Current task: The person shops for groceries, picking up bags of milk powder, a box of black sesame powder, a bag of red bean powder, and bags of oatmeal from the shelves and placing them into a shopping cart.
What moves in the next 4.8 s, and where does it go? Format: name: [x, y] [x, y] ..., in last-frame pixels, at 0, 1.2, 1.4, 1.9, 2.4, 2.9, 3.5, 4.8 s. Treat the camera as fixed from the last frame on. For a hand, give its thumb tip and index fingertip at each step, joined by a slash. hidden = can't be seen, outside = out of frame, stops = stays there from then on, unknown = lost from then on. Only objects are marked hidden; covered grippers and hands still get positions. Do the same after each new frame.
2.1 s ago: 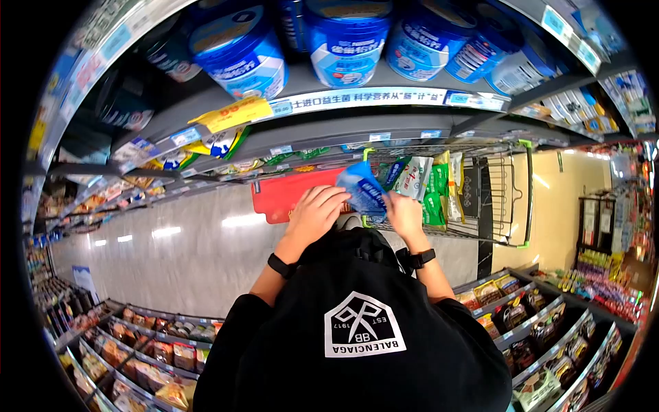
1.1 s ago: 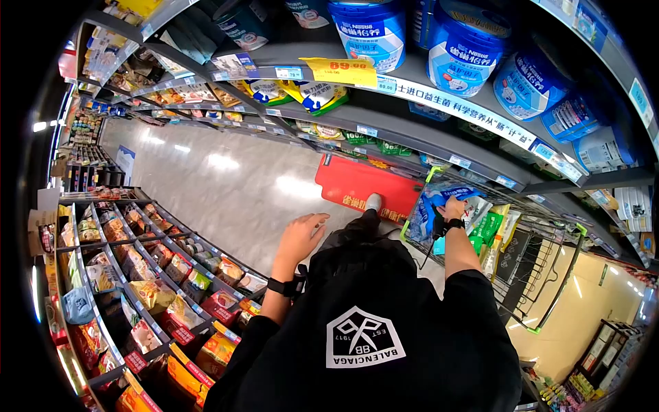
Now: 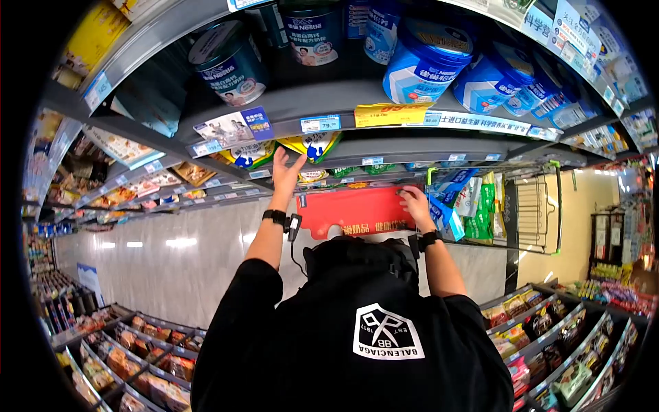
yellow Nestle milk powder bag: [311, 146] [400, 209] [441, 209] [515, 208] [510, 188] stops
yellow Nestle milk powder bag: [247, 154] [247, 154] [247, 154] [247, 154] [247, 154] [247, 154] [251, 157] [414, 231]
left hand: [302, 152]/[284, 145] [392, 190]/[383, 169] [395, 202]/[393, 178] [419, 220]/[418, 198] [413, 230]/[409, 202] [365, 211]/[350, 189] [242, 154]/[226, 149] [400, 251]/[405, 236]
right hand: [404, 190]/[403, 185] [412, 225]/[418, 211] [454, 224]/[456, 219] [526, 216]/[524, 219] [492, 206]/[493, 205] [447, 235]/[444, 236] [409, 247]/[408, 246] [428, 245]/[428, 230]

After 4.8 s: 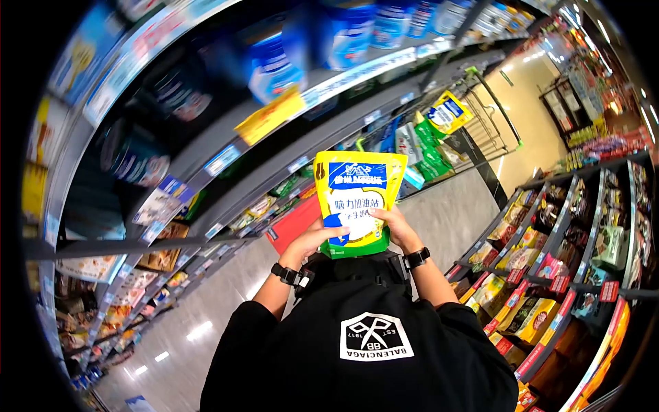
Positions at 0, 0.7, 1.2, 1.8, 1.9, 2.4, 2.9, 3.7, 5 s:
yellow Nestle milk powder bag: [356, 203] [407, 192] [472, 150] [452, 140] [449, 146] [356, 227] stops
wire shopping cart with green trim: [438, 134] [438, 134] [438, 134] [438, 134] [438, 134] [438, 134] [436, 145] [411, 155] [283, 249]
left hand: [348, 228]/[349, 212] [428, 200]/[422, 191] [389, 179]/[380, 170] [433, 218]/[418, 215] [435, 225]/[421, 224] [431, 242]/[420, 241] [399, 294]/[386, 293] [308, 326]/[301, 323] [153, 267]/[152, 265]
right hand: [372, 208]/[367, 195] [446, 196]/[443, 184] [477, 155]/[478, 154] [466, 141]/[468, 140] [463, 146]/[464, 146] [460, 156]/[461, 156] [412, 200]/[409, 191] [378, 228]/[379, 211] [314, 347]/[318, 343]

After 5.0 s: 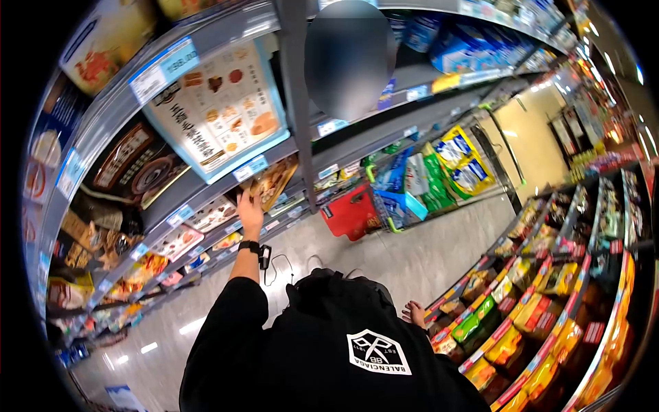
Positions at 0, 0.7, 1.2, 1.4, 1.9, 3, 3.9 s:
tan oatmeal bag: [271, 182] [271, 232] [316, 240] [328, 238] [355, 222] [424, 160] [424, 158]
left hand: [257, 191]/[253, 190] [242, 252]/[244, 259] [291, 249]/[288, 243] [305, 248]/[306, 239] [327, 241]/[322, 232] [331, 296]/[320, 294] [197, 221]/[189, 221]
right hand: [410, 300]/[409, 298] [386, 252]/[386, 243] [340, 248]/[342, 228] [350, 258]/[355, 233] [378, 233]/[381, 223] [428, 179]/[426, 178] [389, 250]/[390, 249]

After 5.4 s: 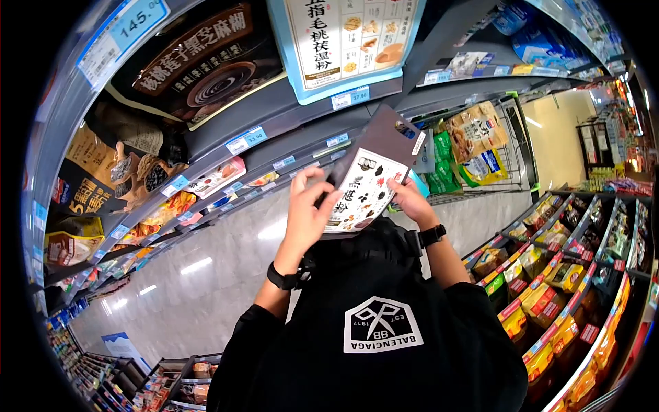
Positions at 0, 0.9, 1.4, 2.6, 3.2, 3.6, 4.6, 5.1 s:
dark gray powder bag with white label: [371, 177] [409, 175] [488, 173] [486, 157] stops
dark gray powder bag with white label: hidden [278, 129] [278, 129] [278, 129] [278, 129] [278, 129] [285, 135] [289, 138]
left hand: [336, 191]/[329, 190] [383, 171]/[375, 165] [403, 211]/[397, 193] [410, 230]/[398, 217] [401, 226]/[387, 214] [334, 186]/[317, 174] [261, 135]/[254, 131] [274, 128]/[271, 125]
right hand: [389, 177]/[382, 171] [422, 203]/[418, 184] [486, 187]/[489, 184] [475, 184]/[476, 186] [463, 184]/[461, 183] [447, 195]/[445, 195] [414, 220]/[414, 216] [413, 229]/[413, 224]

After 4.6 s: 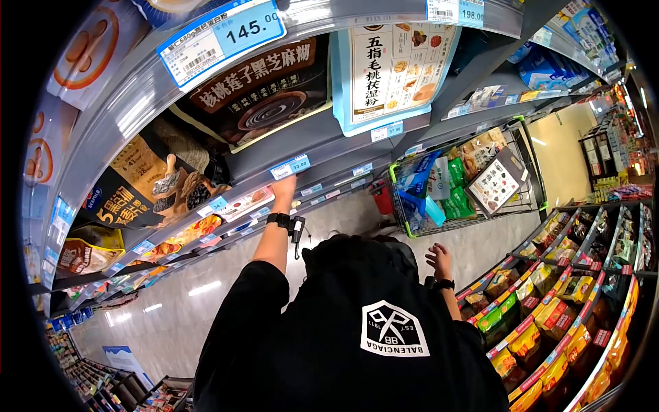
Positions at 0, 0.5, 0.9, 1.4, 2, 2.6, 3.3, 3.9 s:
dark gray powder bag with white label: [315, 163] [317, 166] [339, 164] [379, 186] [454, 202] [495, 178] [488, 159] [455, 158]
wire shopping cart with green trim: [466, 177] [466, 177] [466, 177] [466, 177] [466, 177] [466, 177] [466, 177] [480, 175]
left hand: [293, 162]/[285, 158] [303, 156]/[299, 153] [319, 182]/[312, 173] [353, 199]/[352, 201] [437, 225]/[428, 213] [429, 220]/[425, 209] [413, 257]/[404, 253] [394, 242]/[386, 235]
right hand: [435, 244]/[434, 241] [434, 252]/[434, 248] [434, 256]/[435, 252] [403, 235]/[404, 207] [465, 226]/[457, 220] [497, 199]/[497, 193] [479, 174]/[482, 177] [443, 231]/[445, 223]

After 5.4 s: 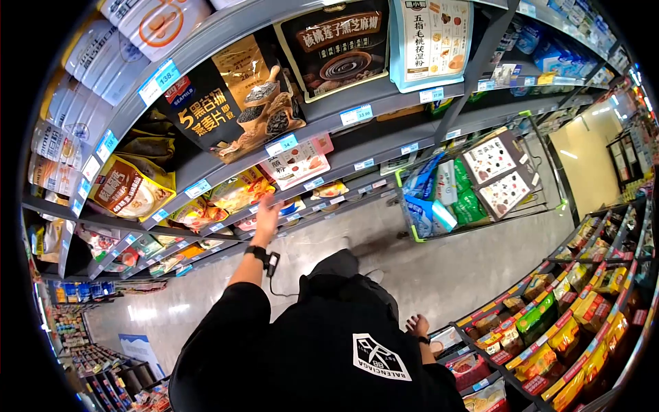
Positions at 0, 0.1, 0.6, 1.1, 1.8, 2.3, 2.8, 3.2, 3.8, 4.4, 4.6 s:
pink powder bag with white label: [298, 164] [298, 164] [300, 165] [315, 181] [360, 194] [371, 210] [354, 253] [397, 226] [485, 200] [493, 194] [486, 194]
left hand: [279, 199]/[272, 193] [272, 179]/[265, 176] [280, 156]/[269, 146] [294, 194]/[296, 188] [322, 212]/[322, 181] [322, 240]/[335, 217] [324, 237]/[340, 228] [346, 224]/[352, 212] [349, 225]/[344, 214] [346, 240]/[338, 231] [346, 242]/[338, 232]
right hand: [419, 311]/[417, 311] [416, 318]/[414, 317] [411, 304]/[411, 301] [403, 273]/[409, 266] [377, 237]/[378, 228] [356, 256]/[373, 234] [348, 264]/[362, 245] [416, 243]/[415, 238] [500, 205]/[495, 211] [509, 199]/[506, 200] [502, 198]/[501, 199]

